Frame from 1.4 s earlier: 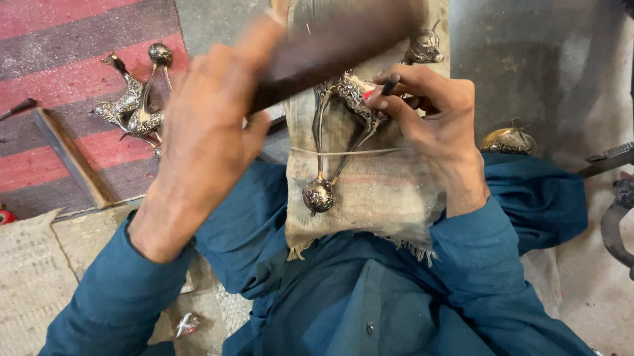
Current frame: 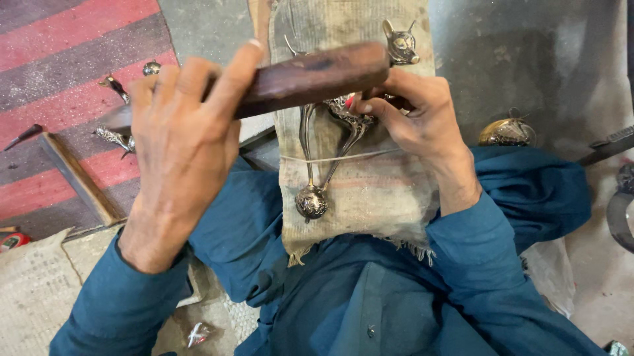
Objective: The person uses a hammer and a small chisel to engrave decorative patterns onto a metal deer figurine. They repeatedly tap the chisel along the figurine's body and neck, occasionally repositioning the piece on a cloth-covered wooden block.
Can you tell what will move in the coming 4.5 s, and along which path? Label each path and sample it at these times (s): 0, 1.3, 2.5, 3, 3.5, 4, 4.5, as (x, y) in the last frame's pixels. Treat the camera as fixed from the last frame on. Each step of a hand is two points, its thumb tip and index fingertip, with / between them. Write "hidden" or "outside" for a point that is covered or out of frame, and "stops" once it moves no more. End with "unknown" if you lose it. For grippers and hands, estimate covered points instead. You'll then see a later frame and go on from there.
dark wooden mallet stick: (260, 91) (248, 99) (271, 80) (262, 65) (265, 66) (255, 60) (274, 72)
left hand: (232, 105)/(254, 45) (244, 148)/(226, 81) (233, 110)/(253, 40) (225, 85)/(249, 30) (226, 104)/(241, 35) (227, 120)/(219, 47) (229, 105)/(246, 37)
right hand: (367, 102)/(359, 86) (364, 102)/(361, 81) (363, 104)/(359, 88) (361, 106)/(358, 90) (357, 107)/(352, 90) stops

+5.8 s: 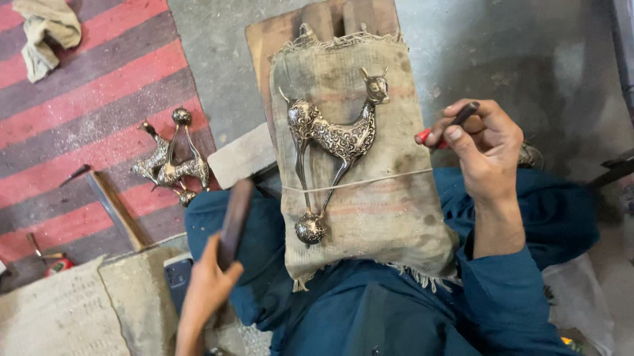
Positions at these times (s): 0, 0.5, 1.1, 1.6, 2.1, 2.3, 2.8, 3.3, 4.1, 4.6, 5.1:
dark wooden mallet stick: (232, 237) (294, 303) (326, 298) (326, 298) (322, 291) (321, 288) (318, 283) (223, 283) (277, 115) (279, 118) (254, 134)
small chisel with red band: (451, 124) (432, 130) (435, 127) (411, 146) (456, 135) (482, 139) (398, 113) (371, 122) (352, 113) (352, 113) (347, 119)
left hand: (238, 262)/(223, 227) (292, 305)/(293, 273) (331, 194)/(303, 163) (348, 214)/(332, 179) (445, 198)/(412, 176) (399, 234)/(395, 207) (322, 304)/(313, 273) (239, 306)/(222, 270) (272, 168)/(247, 100) (252, 154)/(262, 88) (235, 144)/(256, 85)
right hand: (446, 124)/(447, 118) (436, 112)/(430, 112) (440, 98)/(430, 95) (385, 141)/(400, 144) (442, 128)/(450, 124) (481, 141)/(475, 127) (394, 125)/(397, 104) (375, 125)/(368, 112) (353, 121)/(349, 97) (351, 123)/(348, 103) (352, 124)/(349, 107)

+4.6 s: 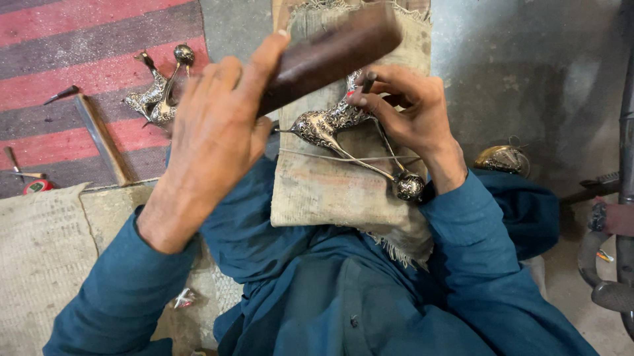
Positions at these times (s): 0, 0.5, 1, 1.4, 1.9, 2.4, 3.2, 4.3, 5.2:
dark wooden mallet stick: (292, 75) (264, 86) (260, 83) (268, 78) (258, 78) (268, 63) (257, 77) (215, 121) (260, 30)
small chisel with red band: (363, 87) (356, 92) (354, 90) (354, 89) (351, 92) (351, 92) (349, 91) (375, 85) (369, 83)
left hand: (255, 109)/(279, 41) (240, 95)/(273, 36) (238, 93)/(271, 38) (246, 107)/(252, 34) (237, 98)/(255, 34) (238, 104)/(250, 36) (233, 106)/(251, 46) (241, 156)/(220, 130) (247, 54)/outside
right hand: (359, 97)/(360, 75) (359, 99)/(360, 80) (355, 99)/(359, 84) (356, 98)/(350, 76) (356, 99)/(349, 79) (355, 102)/(345, 83) (350, 101)/(344, 82) (369, 92)/(370, 70) (366, 93)/(366, 69)

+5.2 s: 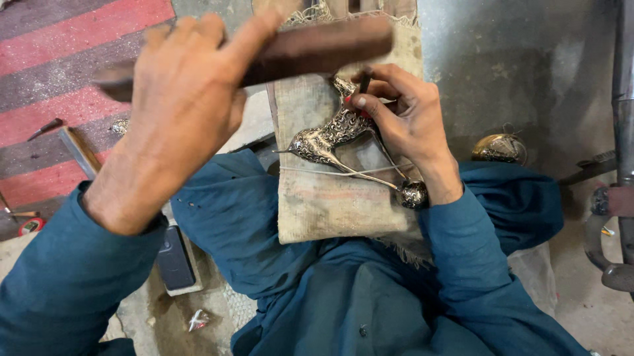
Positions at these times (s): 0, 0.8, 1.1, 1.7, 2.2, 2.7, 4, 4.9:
dark wooden mallet stick: (253, 59) (268, 62) (270, 57) (263, 51) (252, 69) (261, 55) (231, 65) (196, 185)
small chisel with red band: (362, 89) (362, 82) (359, 84) (358, 86) (358, 89) (358, 87) (383, 85) (370, 96)
left hand: (237, 77)/(275, 12) (246, 112)/(242, 41) (243, 100)/(247, 23) (243, 85)/(257, 5) (241, 92)/(254, 22) (240, 88)/(257, 27) (210, 106)/(219, 39) (217, 201)/(187, 184)
right hand: (359, 99)/(357, 75) (359, 92)/(356, 71) (357, 97)/(358, 72) (355, 99)/(355, 72) (357, 98)/(352, 74) (359, 97)/(354, 70) (387, 76)/(383, 60) (369, 109)/(366, 91)

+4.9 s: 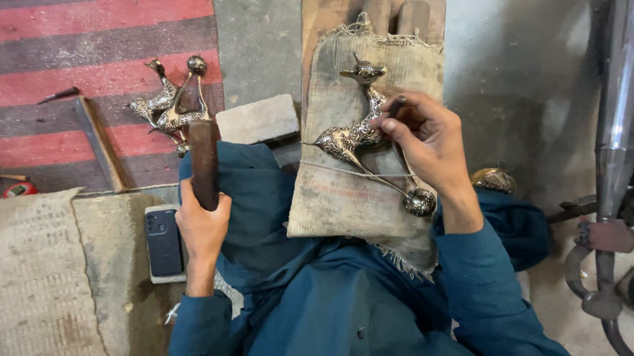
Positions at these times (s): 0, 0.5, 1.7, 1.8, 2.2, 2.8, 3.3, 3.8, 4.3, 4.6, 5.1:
dark wooden mallet stick: (204, 173) (207, 176) (286, 134) (282, 140) (280, 141) (278, 140) (277, 139) (274, 137) (275, 129) stops
small chisel with red band: (390, 111) (359, 122) (354, 107) (353, 109) (356, 109) (356, 109) (356, 106) (355, 107) (355, 105) (358, 100) (355, 105)
left hand: (222, 193)/(195, 171) (229, 198)/(200, 172) (268, 162)/(273, 111) (268, 160)/(275, 112) (269, 157)/(271, 112) (264, 150)/(272, 106) (266, 151)/(264, 107) (268, 150)/(261, 106) (269, 152)/(263, 108) (269, 159)/(257, 111) (269, 153)/(261, 111)
right hand: (387, 123)/(387, 106) (364, 134)/(358, 115) (352, 116)/(351, 97) (353, 115)/(353, 97) (357, 114)/(354, 97) (359, 112)/(357, 96) (360, 111)/(352, 95) (358, 113)/(351, 100) (361, 112)/(351, 99) (361, 106)/(350, 94) (357, 111)/(354, 98)

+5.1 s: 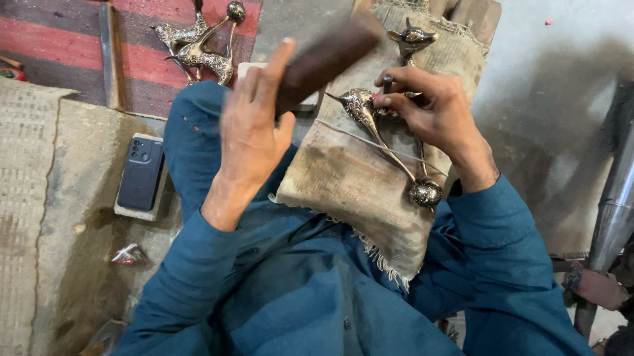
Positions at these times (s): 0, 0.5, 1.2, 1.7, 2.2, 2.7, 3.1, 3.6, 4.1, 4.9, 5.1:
dark wooden mallet stick: (302, 79) (282, 93) (247, 125) (287, 117) (300, 78) (307, 90) (309, 88) (306, 86) (301, 71) (306, 90) (301, 85)
small chisel with red band: (383, 89) (394, 88) (408, 100) (387, 102) (385, 104) (382, 107) (381, 104) (381, 103) (377, 101) stops
left hand: (284, 111)/(294, 54) (268, 120)/(277, 64) (266, 158)/(248, 118) (285, 149)/(277, 96) (289, 120)/(291, 52) (282, 109)/(305, 50) (288, 117)/(306, 53) (284, 110)/(300, 49) (280, 103)/(300, 40) (283, 114)/(296, 55) (285, 110)/(296, 45)
right hand: (383, 96)/(385, 81) (404, 90)/(400, 71) (406, 108)/(406, 87) (387, 113)/(386, 95) (385, 116)/(382, 95) (386, 114)/(383, 92) (383, 114)/(382, 93) (381, 114)/(378, 91) (379, 110)/(374, 89) stops

